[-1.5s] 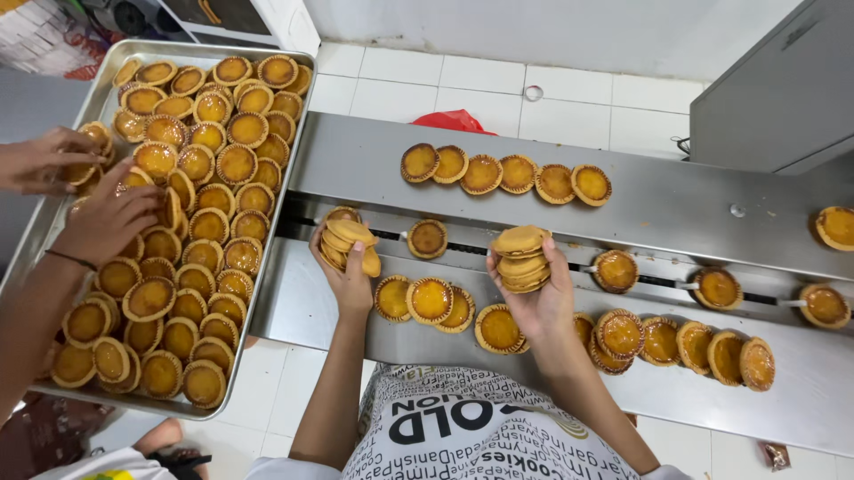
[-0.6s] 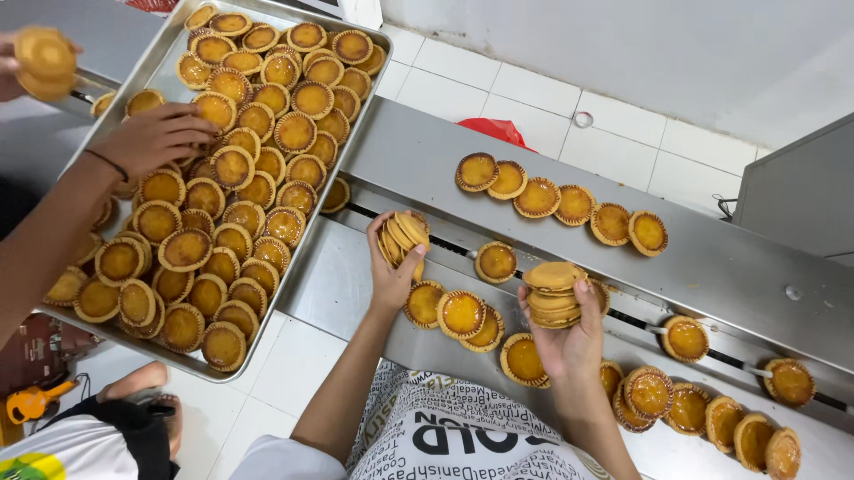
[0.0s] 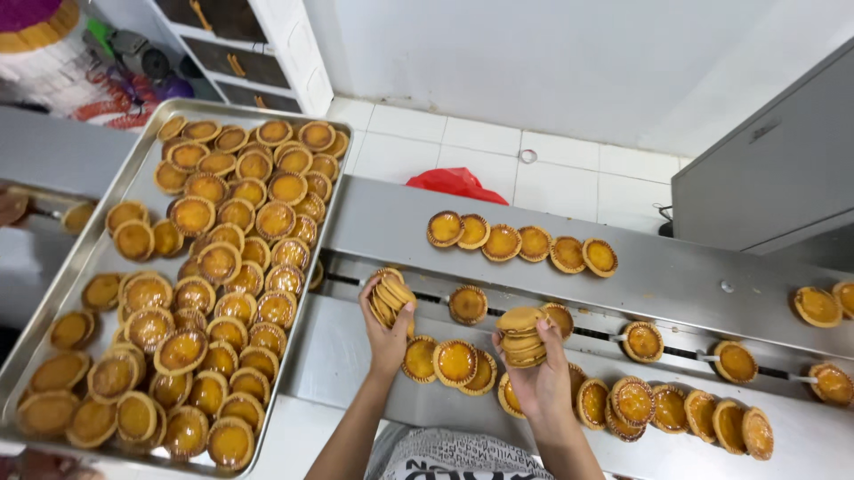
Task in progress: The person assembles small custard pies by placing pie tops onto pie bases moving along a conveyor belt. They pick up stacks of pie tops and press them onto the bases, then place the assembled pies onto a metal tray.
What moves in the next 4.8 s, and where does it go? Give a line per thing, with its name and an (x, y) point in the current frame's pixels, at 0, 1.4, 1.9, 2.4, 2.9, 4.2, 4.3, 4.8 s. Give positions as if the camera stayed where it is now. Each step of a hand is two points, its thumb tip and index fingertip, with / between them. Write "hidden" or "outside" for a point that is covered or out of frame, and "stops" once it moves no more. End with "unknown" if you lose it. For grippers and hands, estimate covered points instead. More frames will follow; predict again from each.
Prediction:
small stack of custard pies: (391, 299) (445, 341) (412, 346) (320, 305) (334, 293) (373, 346) (353, 340) (316, 311)
tall stack of custard pies: (523, 336) (654, 354) (612, 335) (513, 332) (520, 341) (513, 322) (492, 318) (440, 318)
left hand: (410, 304)/(381, 279) (441, 324)/(440, 315) (398, 333)/(405, 323) (305, 292)/(320, 280) (319, 279)/(335, 271) (349, 337)/(369, 324) (332, 329)/(354, 314) (295, 295)/(322, 285)
right hand: (541, 322)/(535, 317) (693, 347)/(663, 325) (644, 324)/(626, 312) (534, 326)/(526, 305) (545, 337)/(537, 314) (536, 308)/(518, 292) (512, 305)/(498, 287) (458, 307)/(453, 293)

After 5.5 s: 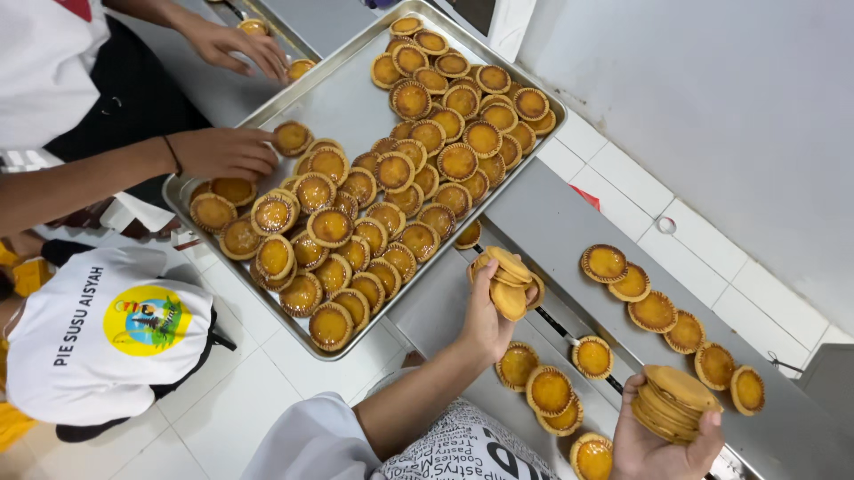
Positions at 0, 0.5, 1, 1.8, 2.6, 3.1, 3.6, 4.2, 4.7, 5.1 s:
small stack of custard pies: (504, 281) (515, 327) (516, 323) (549, 295) (605, 366) (609, 369) (604, 361) (576, 353) (552, 350) (552, 330)
tall stack of custard pies: (674, 404) (699, 430) (683, 428) outside outside outside outside outside outside outside
left hand: (492, 260)/(506, 257) (501, 306)/(515, 300) (500, 294)/(522, 298) (553, 262)/(567, 277) (614, 330)/(634, 361) (623, 338)/(634, 375) (617, 323)/(637, 351) (570, 310)/(594, 334) (539, 314)/(563, 319) (549, 302)/(557, 300)
right hand: (715, 412)/(698, 384) (745, 441)/(725, 408) (727, 440)/(712, 410) outside outside outside outside outside outside/(784, 472) outside/(763, 464)

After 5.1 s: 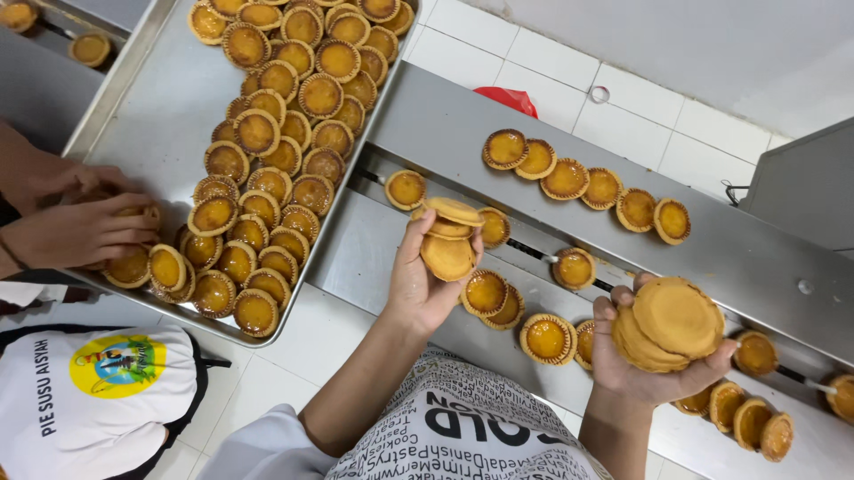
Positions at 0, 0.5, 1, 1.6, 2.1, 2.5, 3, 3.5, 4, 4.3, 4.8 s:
small stack of custard pies: (448, 237) (412, 227) (398, 214) (407, 220) stops
tall stack of custard pies: (667, 324) (613, 279) (621, 278) (602, 279) (594, 278) (599, 275) (614, 281) (612, 275) (633, 292) (615, 291) (617, 286)
left hand: (432, 210)/(448, 207) (380, 197)/(430, 197) (364, 187)/(407, 185) (378, 193)/(417, 194) (381, 190)/(415, 193) (376, 191)/(414, 199) (375, 192)/(418, 195) (378, 194)/(414, 195) (376, 195)/(417, 200) (378, 198)/(419, 198) (379, 195)/(405, 199)
right hand: (729, 351)/(665, 288) (647, 294)/(637, 247) (654, 299)/(642, 253) (644, 274)/(616, 253) (630, 272)/(613, 251) (638, 266)/(614, 251) (655, 280)/(615, 258) (644, 278)/(615, 250) (681, 310)/(634, 256) (657, 320)/(635, 257) (662, 303)/(625, 253)

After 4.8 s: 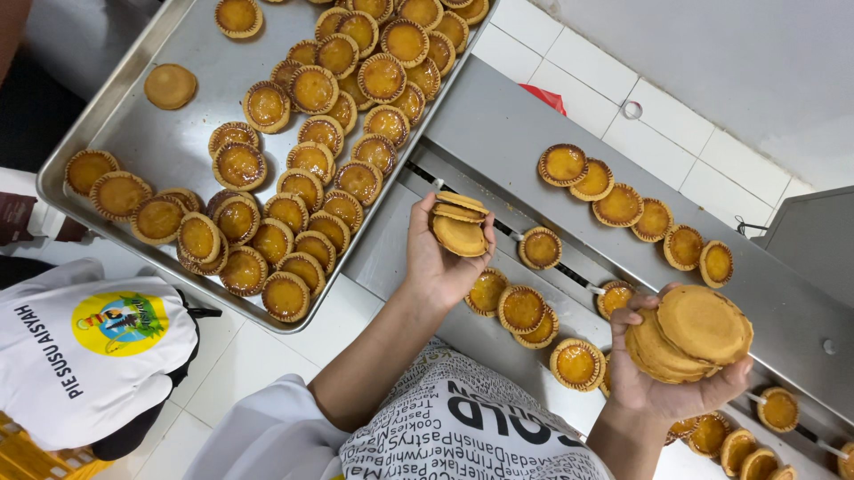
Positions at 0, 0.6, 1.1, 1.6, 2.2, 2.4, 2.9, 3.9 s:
small stack of custard pies: (459, 224) (479, 229) (488, 244) (451, 216) (445, 223) (446, 221) (442, 219) (432, 213)
tall stack of custard pies: (689, 333) (608, 277) (653, 311) (646, 307) (638, 306) (637, 305) (604, 285) (621, 294)
glazed custard pie: hidden (571, 259) (699, 335) (699, 335) (699, 335) hidden hidden hidden
glazed custard pie: hidden hidden hidden hidden hidden hidden (569, 256) (706, 339)
left hand: (435, 193)/(462, 202) (502, 241)/(472, 199) (484, 208)/(516, 222) (434, 184)/(465, 184) (430, 188)/(450, 205) (428, 186)/(452, 201) (424, 182)/(444, 196) (416, 178)/(436, 187)
right hand: (743, 362)/(699, 299) (575, 268)/(616, 255) (687, 324)/(660, 278) (693, 326)/(671, 272) (675, 297)/(640, 284) (672, 298)/(641, 286) (571, 278)/(611, 266) (654, 300)/(634, 281)

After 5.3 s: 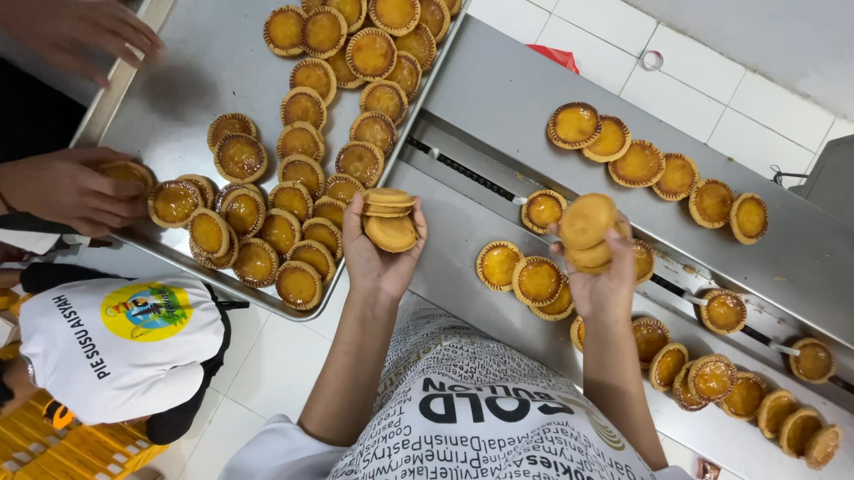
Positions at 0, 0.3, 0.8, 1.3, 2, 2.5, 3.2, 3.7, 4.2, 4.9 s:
small stack of custard pies: (388, 219) (396, 217) (408, 211) (406, 210) (439, 207) (439, 211) (435, 209) (448, 216) (468, 226) (463, 225)
tall stack of custard pies: (590, 232) (580, 224) (592, 238) (586, 248) (514, 260) (504, 259) (499, 275) (511, 277) (525, 266) (561, 246)
glazed custard pie: hidden (531, 203) (656, 268) (656, 268) (656, 268) hidden hidden hidden hidden hidden
overlapping bunch of custard pies: (536, 280) (536, 280) (536, 280) (536, 280) (536, 280) (528, 272) (521, 278) (514, 278) (528, 269) (560, 256)
left hand: (359, 190)/(386, 195) (369, 186)/(392, 194) (381, 179)/(402, 190) (382, 177)/(404, 189) (467, 209)/(437, 179) (462, 207)/(434, 182) (458, 205)/(429, 179) (470, 220)/(446, 185) (490, 224)/(473, 195) (482, 219)/(467, 192)
right hand: (611, 226)/(595, 199) (553, 220)/(578, 206) (619, 229)/(591, 211) (632, 226)/(584, 209) (511, 274)/(517, 231) (493, 280)/(486, 238) (486, 300)/(486, 254) (501, 298)/(508, 250) (503, 282)/(515, 234) (573, 238)/(577, 208)

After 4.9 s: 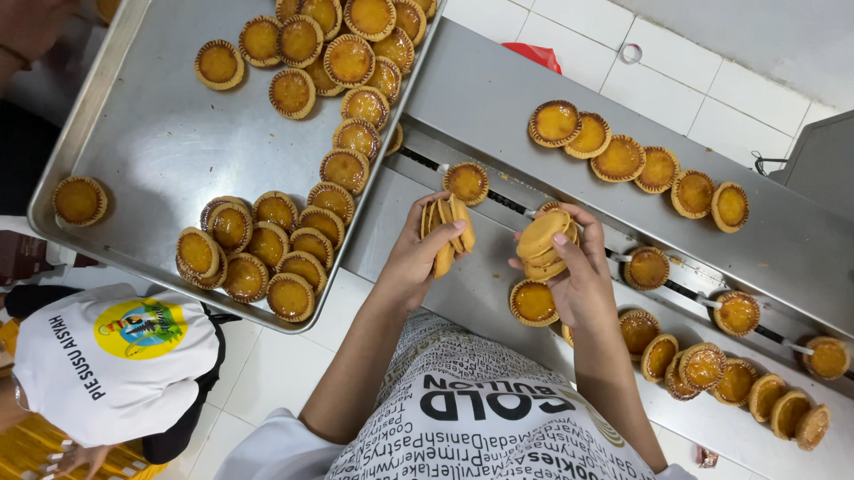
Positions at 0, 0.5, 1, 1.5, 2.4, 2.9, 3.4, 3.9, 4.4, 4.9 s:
small stack of custard pies: (448, 228) (440, 230) (429, 234) (426, 242) (436, 231) (425, 229) (421, 232) (422, 232) (425, 229) (435, 227)
tall stack of custard pies: (546, 244) (547, 244) (552, 246) (559, 250) (567, 243) (556, 236) (542, 237) (542, 235) (538, 233) (551, 236)
overlapping bunch of custard pies: (547, 253) (549, 253) (552, 254) (558, 258) (565, 251) (556, 244) (543, 245) (544, 245) (539, 235) (551, 241)
left hand: (466, 222)/(451, 195) (454, 219)/(442, 197) (441, 217)/(432, 202) (435, 222)/(426, 208) (447, 212)/(436, 197) (429, 207)/(423, 200) (424, 207)/(419, 202) (423, 209)/(419, 202) (436, 209)/(424, 200) (448, 209)/(432, 198)
right hand: (557, 236)/(560, 206) (556, 238)/(562, 208) (560, 239)/(569, 211) (568, 240)/(577, 216) (578, 236)/(589, 212) (578, 228)/(579, 204) (556, 226)/(557, 203) (557, 233)/(556, 202) (520, 230)/(539, 198) (557, 229)/(561, 197)

